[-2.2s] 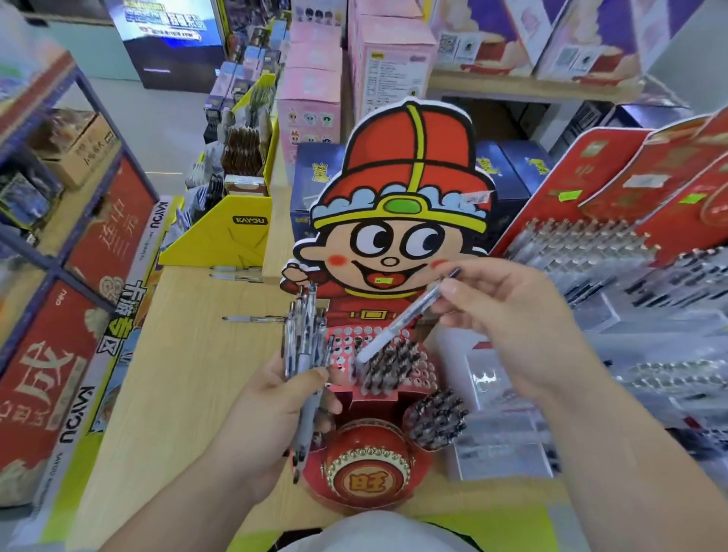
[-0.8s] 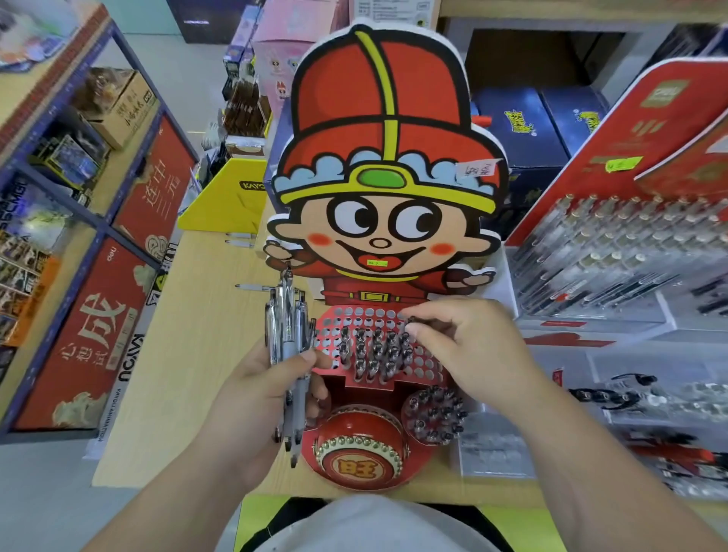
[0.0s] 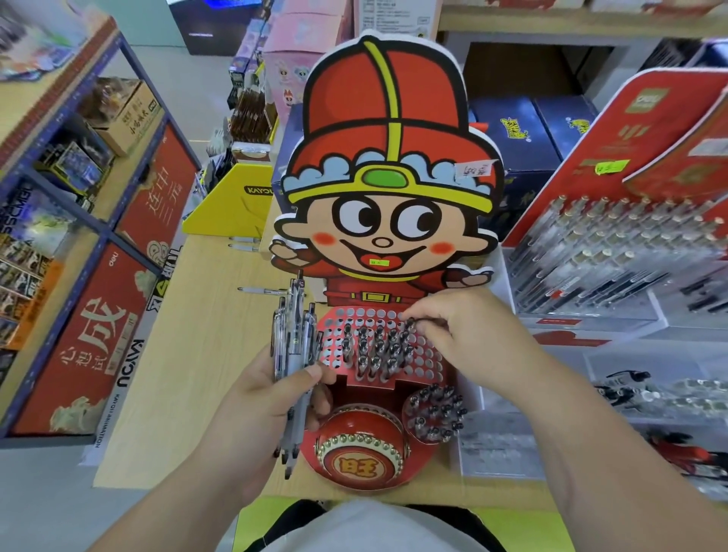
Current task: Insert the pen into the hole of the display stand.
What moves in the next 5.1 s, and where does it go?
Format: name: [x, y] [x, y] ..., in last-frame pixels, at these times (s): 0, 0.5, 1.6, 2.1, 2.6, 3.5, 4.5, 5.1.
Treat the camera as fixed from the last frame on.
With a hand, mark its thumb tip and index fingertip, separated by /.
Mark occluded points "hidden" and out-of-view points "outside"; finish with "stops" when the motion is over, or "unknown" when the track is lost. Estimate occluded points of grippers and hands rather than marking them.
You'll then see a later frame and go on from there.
bunch of grey pens: [295, 359] [297, 361] [332, 351] [305, 346] [279, 341] [277, 336] [275, 352] [291, 356]
grey pen with black clicker: hidden hidden [359, 389] [362, 371] [404, 300] [385, 326] hidden hidden
grey pen with black clicker: hidden hidden hidden [338, 344] [301, 332] [301, 332] [303, 363] [369, 355]
left hand: [317, 366]/[324, 359] [323, 374]/[326, 356] [360, 381]/[375, 352] [340, 371]/[341, 337] [306, 349]/[304, 338] [305, 349]/[309, 338] [305, 368]/[315, 357] [327, 366]/[333, 358]
right hand: [420, 318]/[397, 309] [409, 322]/[394, 313] [384, 341]/[372, 338] [388, 328]/[386, 317] [424, 281]/[411, 267] [384, 319]/[378, 309] [372, 290]/[372, 285] [427, 314]/[414, 307]

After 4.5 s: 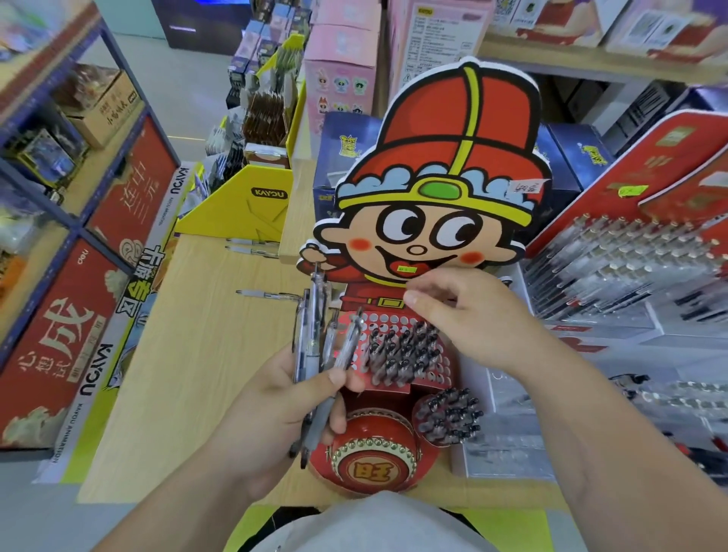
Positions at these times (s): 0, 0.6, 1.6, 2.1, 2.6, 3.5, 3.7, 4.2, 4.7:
bunch of grey pens: [312, 355] [332, 359] [300, 351] [300, 348] [290, 345] [297, 345] [296, 347] [317, 330] [375, 340]
grey pen with black clicker: [340, 366] [417, 358] [404, 324] [402, 320] [397, 333] [393, 335] [393, 335] hidden hidden
grey pen with black clicker: hidden hidden hidden hidden hidden hidden hidden [347, 321] [415, 356]
left hand: [346, 371]/[349, 361] [370, 369]/[371, 362] [319, 339]/[332, 347] [308, 330]/[318, 358] [299, 329]/[315, 345] [308, 332]/[314, 353] [306, 332]/[314, 350] [341, 342]/[343, 354] [398, 359]/[400, 361]
right hand: [405, 295]/[400, 291] [472, 319]/[463, 312] [417, 304]/[409, 293] [413, 304]/[403, 292] [399, 323]/[394, 315] [395, 327]/[391, 321] [395, 326]/[387, 321] [410, 281]/[400, 273] [433, 324]/[433, 318]

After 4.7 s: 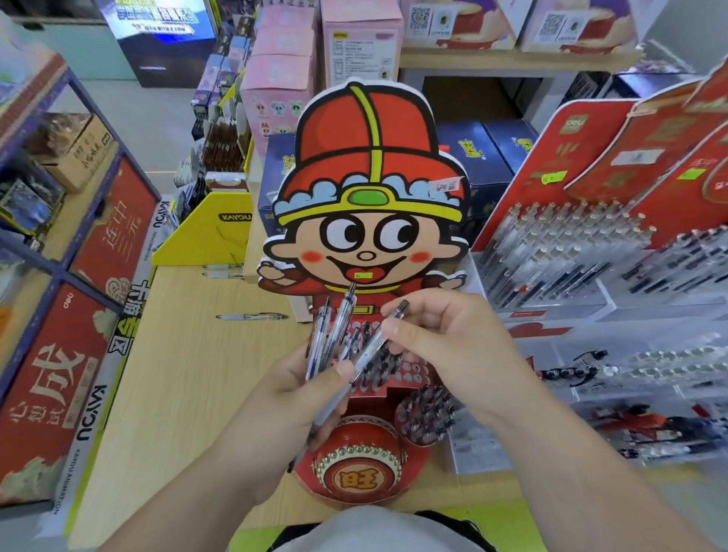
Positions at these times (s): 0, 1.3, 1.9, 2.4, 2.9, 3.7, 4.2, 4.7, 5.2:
bunch of grey pens: [326, 347] [259, 361] [261, 362] [257, 361] [269, 357] [269, 351] [255, 361] stops
grey pen with black clicker: [367, 357] [352, 321] [347, 334] [350, 337] hidden hidden hidden hidden hidden
grey pen with black clicker: hidden hidden hidden hidden [287, 384] [372, 306] [336, 320] [328, 326] [330, 337]
left hand: [349, 362]/[354, 364] [272, 357]/[286, 358] [275, 356]/[282, 365] [274, 356]/[279, 365] [296, 367]/[302, 368] [286, 345]/[304, 354] [264, 354]/[285, 368] stops
right hand: [382, 325]/[381, 319] [369, 302]/[358, 292] [349, 326]/[343, 320] [347, 333]/[344, 326] [333, 319]/[325, 297] [411, 292]/[398, 274] [350, 302]/[337, 288] [332, 310]/[331, 299] [328, 326]/[328, 322]

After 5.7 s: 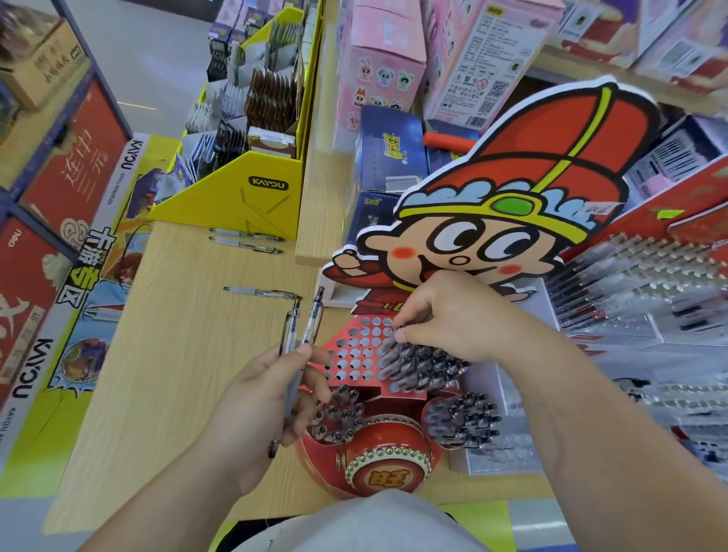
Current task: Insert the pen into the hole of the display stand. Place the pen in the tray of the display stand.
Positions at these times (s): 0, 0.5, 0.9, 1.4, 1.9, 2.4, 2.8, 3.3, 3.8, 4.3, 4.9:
bunch of grey pens: [296, 353] [278, 369] [251, 374] [166, 298] [132, 246] [168, 240] [234, 234] [254, 243] [249, 267] [205, 279] [209, 285]
grey pen with black clicker: [262, 293] [262, 293] [262, 293] [262, 293] [262, 293] [262, 293] [262, 293] [262, 294] [254, 313] [241, 324] [206, 354]
pair of grey pens: [246, 240] [246, 240] [246, 240] [246, 240] [246, 240] [246, 240] [246, 240] [243, 258] hidden hidden hidden
left hand: [306, 346]/[330, 362] [291, 363]/[313, 383] [261, 374]/[282, 384] [177, 315]/[192, 322] [125, 264]/[126, 274] [161, 251]/[149, 257] [215, 248]/[217, 251] [227, 254]/[233, 253] [234, 259]/[238, 254] [225, 260]/[227, 258] [201, 274]/[220, 271]
right hand: [391, 331]/[388, 327] [406, 330]/[390, 324] [405, 321]/[388, 282] [288, 332]/[280, 302] [197, 325]/[206, 318] [200, 350]/[207, 349] [230, 297]/[246, 306] [249, 288]/[246, 301] [247, 312]/[232, 321] [230, 328]/[226, 330] [196, 356]/[190, 356]

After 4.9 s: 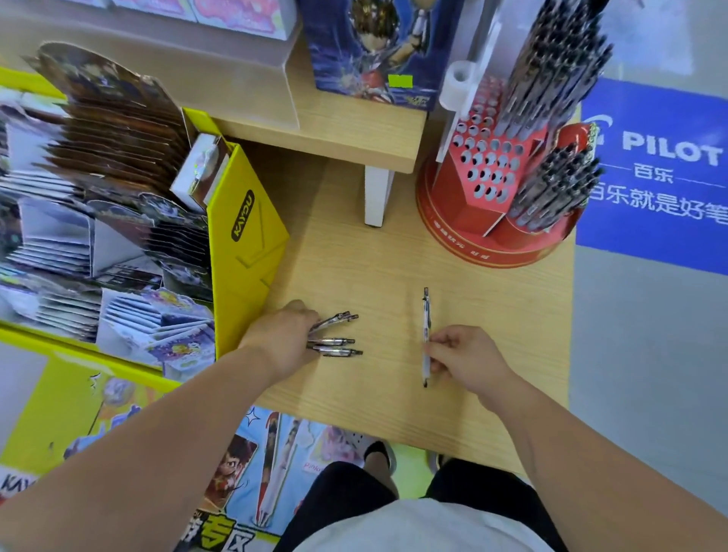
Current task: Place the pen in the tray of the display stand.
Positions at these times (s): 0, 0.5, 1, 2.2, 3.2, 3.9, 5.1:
bunch of grey pens: [331, 339] [341, 322] [420, 334] [645, 332] [600, 188] [587, 122] [544, 148]
grey pen with black clicker: [427, 337] [455, 327] [534, 330] [683, 255] outside outside [529, 13]
grey pen with black clicker: hidden hidden hidden hidden [606, 163] [579, 99] [528, 129]
left hand: [317, 347]/[314, 327] [348, 330]/[344, 337] [427, 321]/[438, 331] [685, 319]/[684, 305] [613, 162]/[589, 168] [597, 86]/[573, 108] [546, 112]/[515, 141]
right hand: [426, 348]/[425, 353] [452, 338]/[454, 343] [540, 344]/[520, 324] [690, 263]/[672, 228] outside outside [527, 2]/[507, 10]

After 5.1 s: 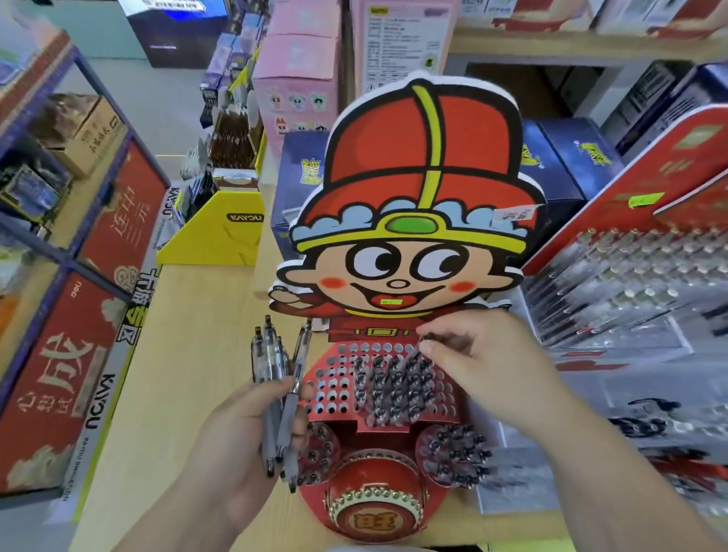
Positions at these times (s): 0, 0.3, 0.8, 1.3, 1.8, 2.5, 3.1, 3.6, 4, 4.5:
bunch of grey pens: [275, 393] [280, 397] [286, 396] [285, 400] [281, 400] [290, 419] [295, 413] [285, 405] [281, 398] [285, 404]
grey pen with black clicker: [416, 351] [430, 343] [435, 349] [424, 347] [414, 356] hidden hidden hidden hidden hidden
grey pen with black clicker: [296, 376] [300, 378] [305, 381] [306, 384] [303, 383] [338, 401] [427, 317] [403, 344] [399, 349] [393, 358]
left hand: [297, 379]/[300, 375] [303, 382]/[303, 379] [310, 385]/[311, 376] [309, 389]/[309, 382] [304, 389]/[302, 382] [339, 429]/[333, 405] [316, 384]/[341, 386] [305, 381]/[327, 380] stops
right hand: [419, 343]/[411, 330] [445, 329]/[433, 315] [452, 329]/[441, 314] [437, 331]/[425, 317] [414, 340]/[403, 334] [409, 326]/[404, 329] [471, 293]/[470, 285] [409, 327]/[409, 328] [395, 339]/[400, 338] [388, 342]/[396, 347]

